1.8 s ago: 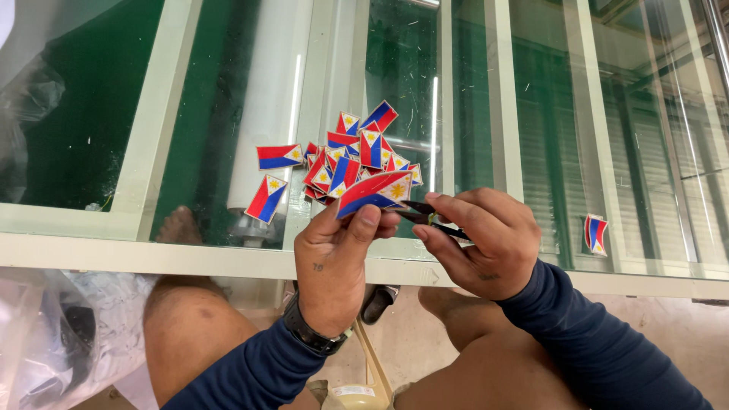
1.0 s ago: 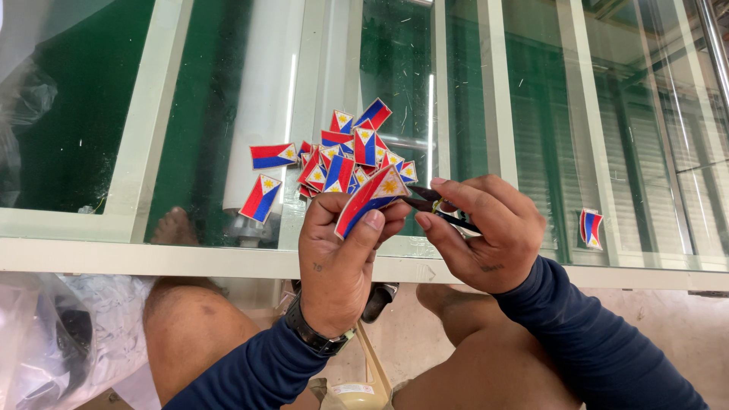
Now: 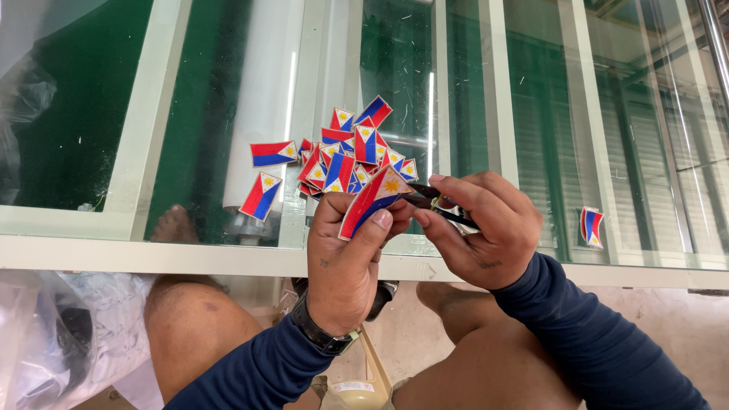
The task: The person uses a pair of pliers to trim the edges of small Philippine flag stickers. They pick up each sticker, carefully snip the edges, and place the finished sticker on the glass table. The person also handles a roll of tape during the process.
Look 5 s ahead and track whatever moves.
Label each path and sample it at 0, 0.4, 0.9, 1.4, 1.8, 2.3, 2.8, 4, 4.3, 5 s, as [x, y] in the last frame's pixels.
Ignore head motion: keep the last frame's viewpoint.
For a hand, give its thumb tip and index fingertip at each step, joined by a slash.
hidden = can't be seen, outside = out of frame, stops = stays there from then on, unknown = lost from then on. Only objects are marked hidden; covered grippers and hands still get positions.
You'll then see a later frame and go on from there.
Philippine flag sticker: [375, 199] [375, 201] [376, 202] [379, 205] [382, 202] [382, 202] [378, 200] [378, 198] [391, 200] [397, 205]
small black snipping pliers: [439, 203] [443, 201] [440, 201] [443, 200] [446, 198] [436, 196] [437, 201] [427, 196] [470, 181] [460, 192]
left hand: [380, 214]/[371, 206] [382, 216]/[372, 208] [385, 215]/[372, 210] [389, 218]/[378, 211] [393, 217]/[383, 210] [394, 216]/[382, 209] [386, 214]/[379, 204] [388, 215]/[374, 206] [391, 210]/[381, 203] [413, 222]/[408, 202]
right hand: [419, 208]/[440, 177] [420, 206]/[442, 176] [419, 207]/[439, 176] [421, 208]/[443, 178] [422, 204]/[445, 177] [427, 201]/[440, 180] [420, 208]/[437, 176] [422, 202]/[433, 181] [441, 190]/[442, 167] [425, 198]/[424, 187]

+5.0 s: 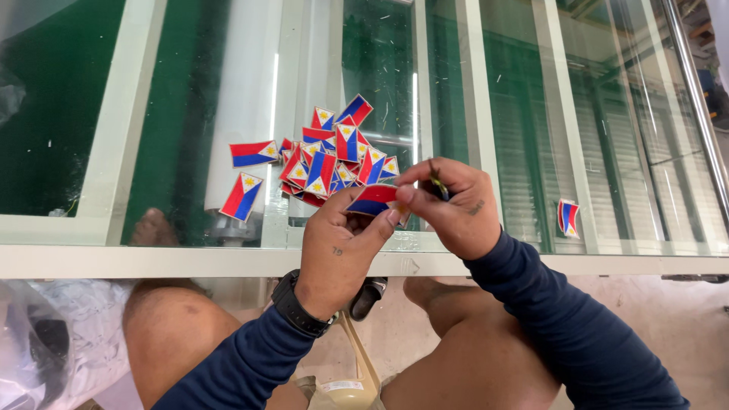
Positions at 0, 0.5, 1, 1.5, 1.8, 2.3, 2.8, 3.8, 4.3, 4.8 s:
Philippine flag sticker: [377, 200] [368, 194] [360, 194] stops
small black snipping pliers: [437, 186] [450, 168] [430, 196] [430, 197] [431, 195] [430, 193] [430, 193] [433, 195] [417, 201] [413, 200]
left hand: [392, 217]/[388, 197] [367, 205]/[367, 184] [362, 208]/[365, 186] [362, 205]/[367, 187] [363, 205]/[369, 188] [363, 208]/[365, 186] [366, 208]/[366, 187] [364, 205]/[366, 187] [361, 203]/[368, 187] [361, 202]/[373, 187]
right hand: [403, 193]/[403, 182] [450, 170]/[437, 159] [411, 205]/[421, 176] [411, 202]/[421, 174] [414, 200]/[423, 172] [413, 200]/[421, 172] [411, 199]/[421, 171] [416, 201]/[422, 175] [407, 209]/[411, 180] [408, 208]/[414, 184]

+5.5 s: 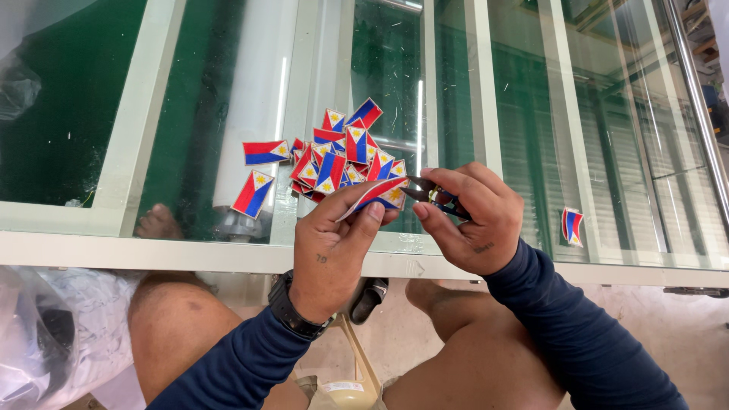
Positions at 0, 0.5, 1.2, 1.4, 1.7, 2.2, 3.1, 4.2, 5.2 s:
small black snipping pliers: [435, 195] [434, 193] [434, 193] [435, 191] [434, 191] [446, 190] [420, 201] stops
right hand: [419, 202]/[428, 171] [417, 199]/[425, 169] [416, 199]/[427, 172] [416, 196]/[430, 169] [417, 196]/[429, 171] [424, 196]/[434, 171] [397, 208]/[412, 173] [396, 210]/[421, 164] [397, 212]/[424, 170]

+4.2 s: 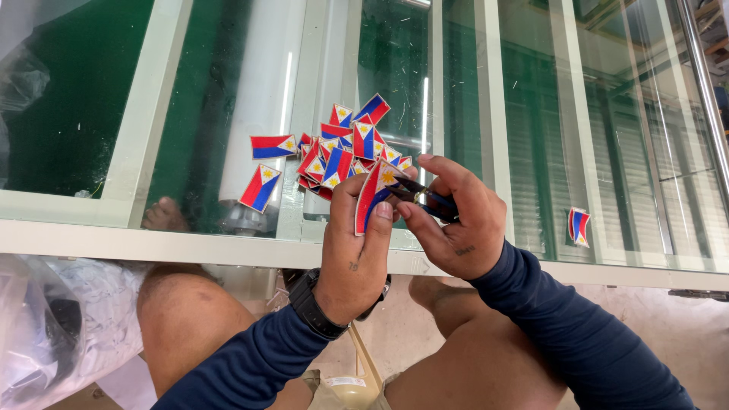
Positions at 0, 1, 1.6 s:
left hand: [385, 206]/[381, 179] [371, 195]/[396, 186] [362, 185]/[389, 183]
right hand: [403, 204]/[429, 158] [404, 207]/[432, 164] [415, 204]/[441, 180]

